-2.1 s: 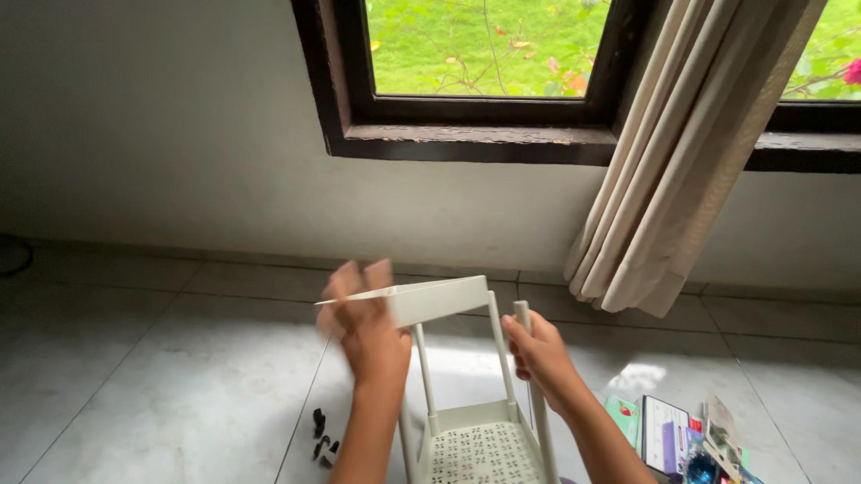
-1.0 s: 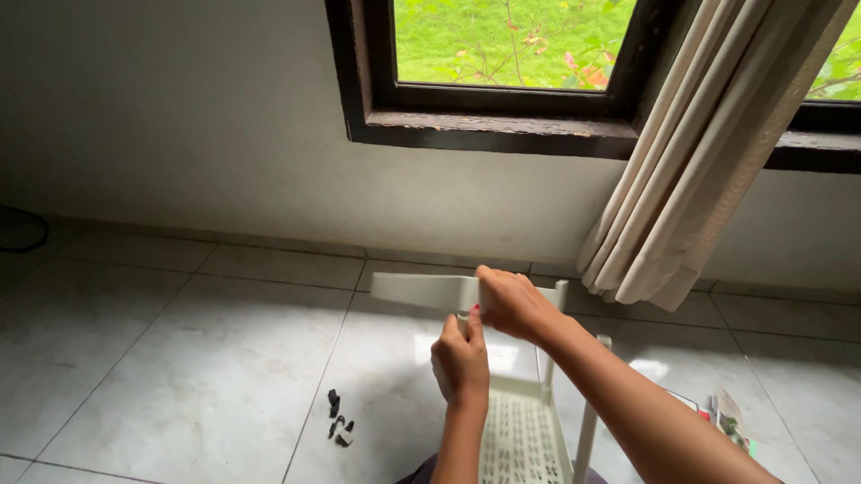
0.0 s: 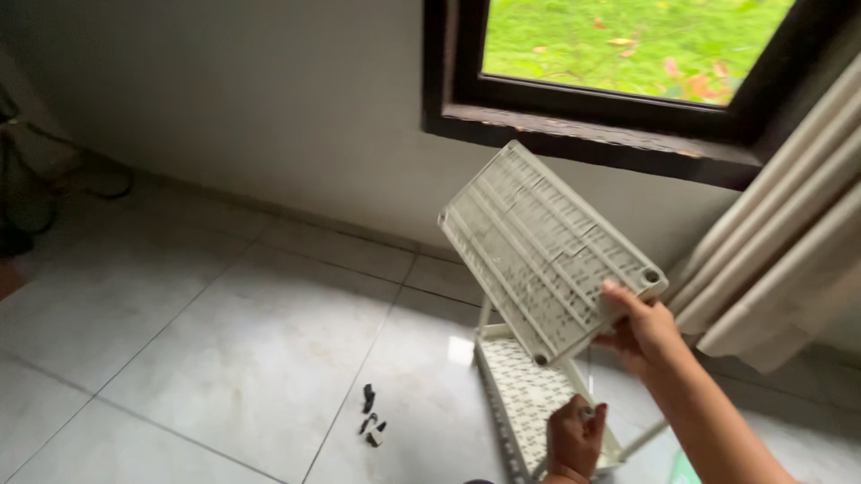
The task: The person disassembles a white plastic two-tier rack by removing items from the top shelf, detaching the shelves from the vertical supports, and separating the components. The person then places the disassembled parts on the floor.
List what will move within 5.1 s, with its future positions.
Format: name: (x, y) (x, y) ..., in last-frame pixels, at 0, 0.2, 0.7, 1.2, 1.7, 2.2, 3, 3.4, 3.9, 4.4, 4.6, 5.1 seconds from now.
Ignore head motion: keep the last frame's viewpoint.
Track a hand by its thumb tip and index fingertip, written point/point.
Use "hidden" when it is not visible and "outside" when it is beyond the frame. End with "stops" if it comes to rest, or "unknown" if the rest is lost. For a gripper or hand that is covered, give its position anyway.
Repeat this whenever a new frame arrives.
white perforated plastic tray: (549, 251) (489, 301) (431, 355) (435, 364) (440, 373) (434, 369) (426, 377) stops
white perforated plastic tray: (535, 390) (559, 415) (542, 369) (542, 369) (542, 369) (542, 369) (546, 387) (545, 439) (544, 427) (535, 423) (559, 408) (554, 399)
white plastic pole: (579, 430) (556, 416) (553, 412) (553, 412) (553, 412) (553, 412) (554, 420) (627, 363) (675, 376) (657, 406) (642, 474) (676, 347)
white plastic pole: (643, 440) (643, 440) (643, 440) (643, 440) (643, 440) (643, 440) (643, 440) outside outside outside outside (663, 468)
white plastic pole: (484, 313) (484, 313) (484, 313) (484, 313) (484, 313) (484, 313) (484, 313) (591, 317) (603, 429) (684, 427) (719, 427) (635, 302)
white plastic pole: (575, 276) (575, 276) (575, 276) (575, 276) (575, 276) (575, 276) (575, 276) (579, 390) (592, 460) outside (620, 480) (648, 388)
small black and white clips: (373, 430) (373, 430) (373, 430) (373, 430) (380, 418) (356, 399) (348, 412) stops
left hand: (603, 405)/(587, 417) (581, 411)/(561, 403) (418, 431)/(409, 426) (406, 459)/(397, 453) (393, 459)/(394, 429) (371, 429)/(368, 394) (535, 437)/(502, 385) (582, 442)/(550, 373) (576, 380)/(573, 340) (584, 396)/(590, 353) (576, 414)/(573, 360) (507, 376)/(483, 351)
right hand: (608, 286)/(608, 282) (524, 311)/(540, 301) (424, 411)/(416, 398) (437, 413)/(432, 397) (489, 410)/(484, 388) (468, 416)/(472, 395) (554, 386)/(545, 412) (708, 321)/(674, 351) (627, 384)/(633, 337) (609, 402)/(608, 407) (587, 426)/(606, 444) (651, 329)/(663, 354)

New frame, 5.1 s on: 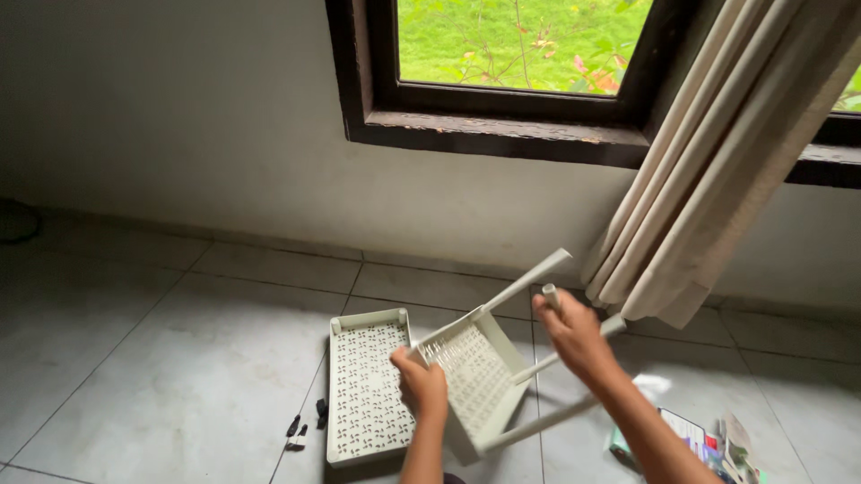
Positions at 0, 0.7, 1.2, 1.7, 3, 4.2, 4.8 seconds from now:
white perforated plastic tray: (471, 380) (500, 394) (481, 365) (487, 362) (483, 364) (460, 373) (462, 390)
white plastic pole: (560, 316) (487, 332) (389, 383) (376, 380) (309, 403) stops
white plastic pole: (545, 422) (568, 443) (551, 401) (551, 401) (544, 406) (551, 310) (539, 310)
white plastic pole: (526, 281) (484, 286) (473, 268) (473, 268) (474, 266) (532, 314) (479, 337)
white plastic pole: (554, 356) (561, 295) (538, 286) (538, 286) (538, 284) (603, 361) (550, 389)
left hand: (430, 368)/(406, 348) (464, 423)/(460, 424) (387, 408)/(395, 408) (371, 397)/(371, 396) (339, 403)/(334, 384) (525, 393)/(516, 359) (548, 408)/(527, 385)
right hand: (532, 303)/(547, 324) (493, 340)/(491, 328) (395, 407)/(381, 398) (452, 413)/(446, 380) (496, 431)/(494, 409) (542, 309)/(532, 309) (535, 289)/(533, 309)

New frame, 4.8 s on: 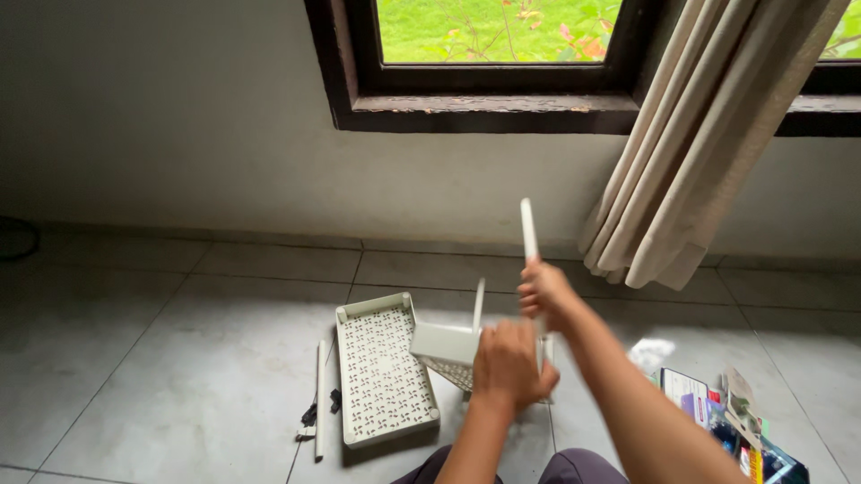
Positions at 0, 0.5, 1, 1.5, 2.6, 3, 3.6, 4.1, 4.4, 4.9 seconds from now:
white perforated plastic tray: (464, 356) (484, 344) (470, 323) (467, 315) (467, 315) (467, 320) (479, 310) (447, 239) (409, 258) (362, 231)
white plastic pole: (534, 276) (546, 223) (506, 287) (451, 298) (334, 372) (323, 388) stops
white plastic pole: (478, 305) (451, 259) (434, 233) (428, 231) (428, 231) (428, 231) (446, 207) (625, 196) (589, 234) (555, 287)
white plastic pole: (549, 350) (517, 262) (500, 225) (492, 230) (492, 230) (492, 230) (511, 196) (502, 192) (495, 190) (480, 185)
left hand: (548, 368)/(527, 348) (536, 389)/(546, 368) (512, 372)/(518, 360) (447, 341)/(459, 343) (339, 406)/(334, 409) (371, 357)/(370, 350) (438, 273)/(414, 259) (501, 183)/(475, 150) (470, 184)/(469, 152) (309, 194)/(292, 154)
right hand: (530, 257)/(530, 277) (549, 217)/(540, 240) (508, 293)/(498, 292) (450, 330)/(450, 306) (419, 359)/(413, 343) (490, 385)/(479, 377) (537, 373)/(522, 368) (540, 170)/(560, 132) (517, 193)/(527, 198) (529, 186)/(555, 221)

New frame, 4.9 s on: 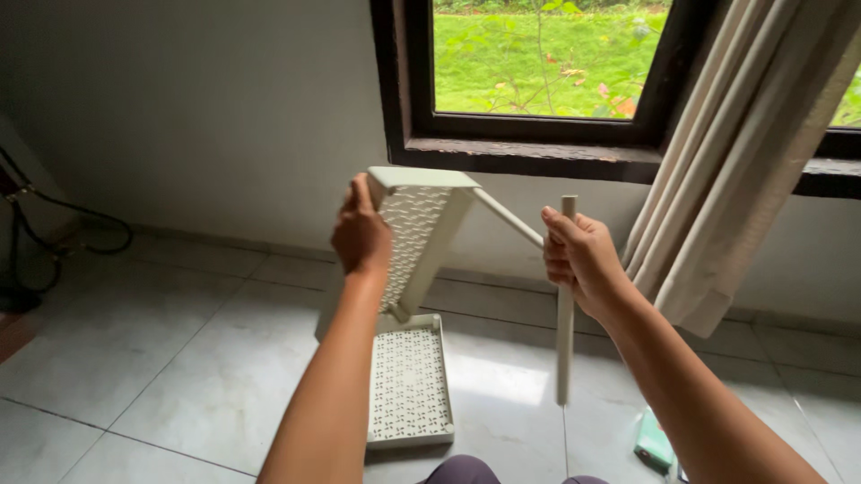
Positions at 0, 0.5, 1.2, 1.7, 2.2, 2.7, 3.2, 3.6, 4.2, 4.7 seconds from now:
white perforated plastic tray: (406, 245) (369, 249) (216, 351) (237, 331) (403, 274) (552, 266) (498, 289) (419, 275) (219, 307) (248, 378)
white plastic pole: (565, 301) (535, 250) (355, 385) (350, 398) stops
white plastic pole: (509, 218) (485, 219) (286, 260) (329, 260) (545, 277) (699, 366) (582, 265) (534, 298) (372, 344) (354, 384)
left hand: (369, 210)/(361, 178) (319, 224)/(309, 192) (167, 359)/(141, 360) (202, 325)/(183, 322) (358, 261)/(354, 243) (500, 227)/(507, 234) (452, 231)/(449, 245) (367, 251)/(365, 240) (143, 372)/(144, 356) (222, 446)/(219, 431)
right hand: (544, 212)/(564, 242) (562, 197)/(546, 223) (363, 411)/(346, 399) (370, 404)/(354, 382) (475, 251)/(484, 224) (650, 237)/(642, 260) (573, 258)/(577, 283) (529, 271)/(533, 273) (375, 348)/(370, 340) (356, 424)/(343, 417)

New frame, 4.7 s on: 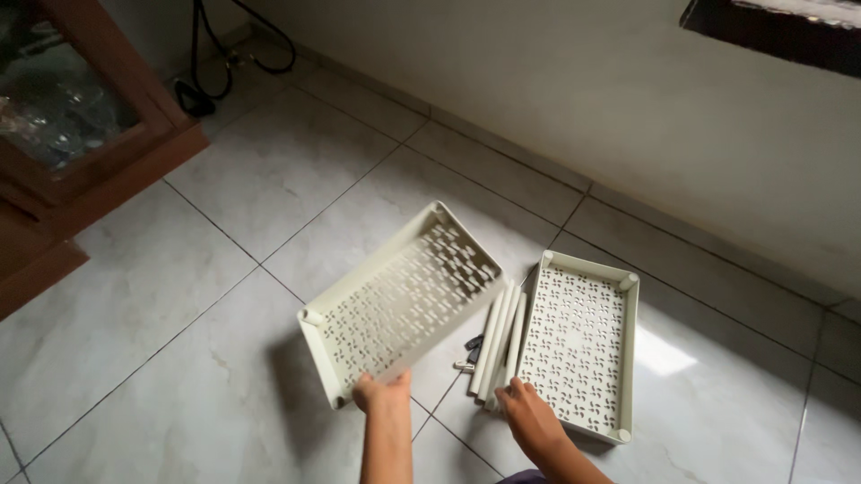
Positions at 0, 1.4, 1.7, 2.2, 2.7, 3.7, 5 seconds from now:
white perforated plastic tray: (574, 344) (574, 344) (574, 344) (574, 344) (574, 344) (593, 343) outside
white perforated plastic tray: (401, 304) (691, 380) (725, 408) (804, 421) (761, 397) (729, 425) (729, 425)
white plastic pole: (514, 343) (491, 352) stops
left hand: (361, 369)/(361, 345) (763, 444)/(768, 430) (781, 448)/(761, 409) (725, 345)/(789, 368) (649, 377)/(650, 368) (529, 370)/(529, 354) outside/(792, 460)
right hand: (513, 409)/(498, 390) outside outside outside outside (644, 414)/(651, 413) outside

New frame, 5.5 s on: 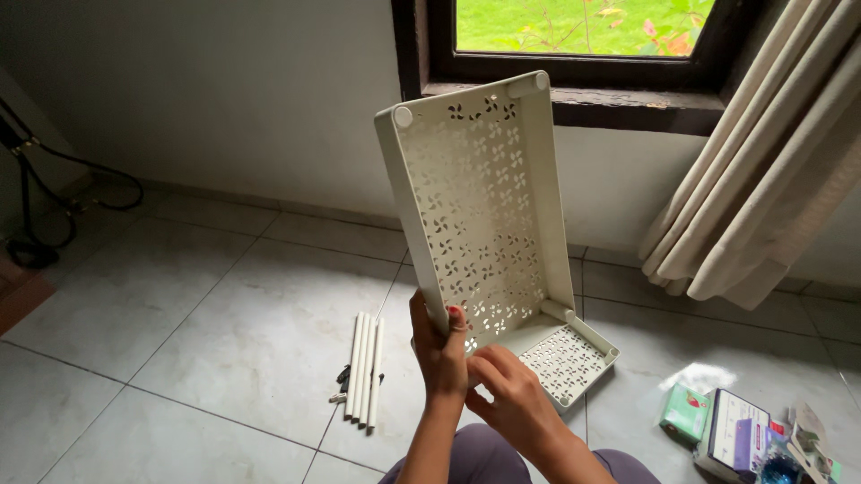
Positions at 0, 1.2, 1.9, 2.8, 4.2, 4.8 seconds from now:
white perforated plastic tray: (482, 222) (581, 208) (548, 309) (530, 322) (495, 357) (526, 350)
left hand: (456, 304)/(434, 286) (554, 308)/(501, 265) (482, 323)/(473, 299) (442, 246)/(429, 231) (412, 285)/(428, 268) (416, 293)/(428, 271)
right hand: (467, 397)/(466, 370) (545, 345)/(551, 336) (618, 245)/(599, 235) (548, 311)/(588, 275) (520, 335)/(545, 296) (568, 316)/(574, 284)

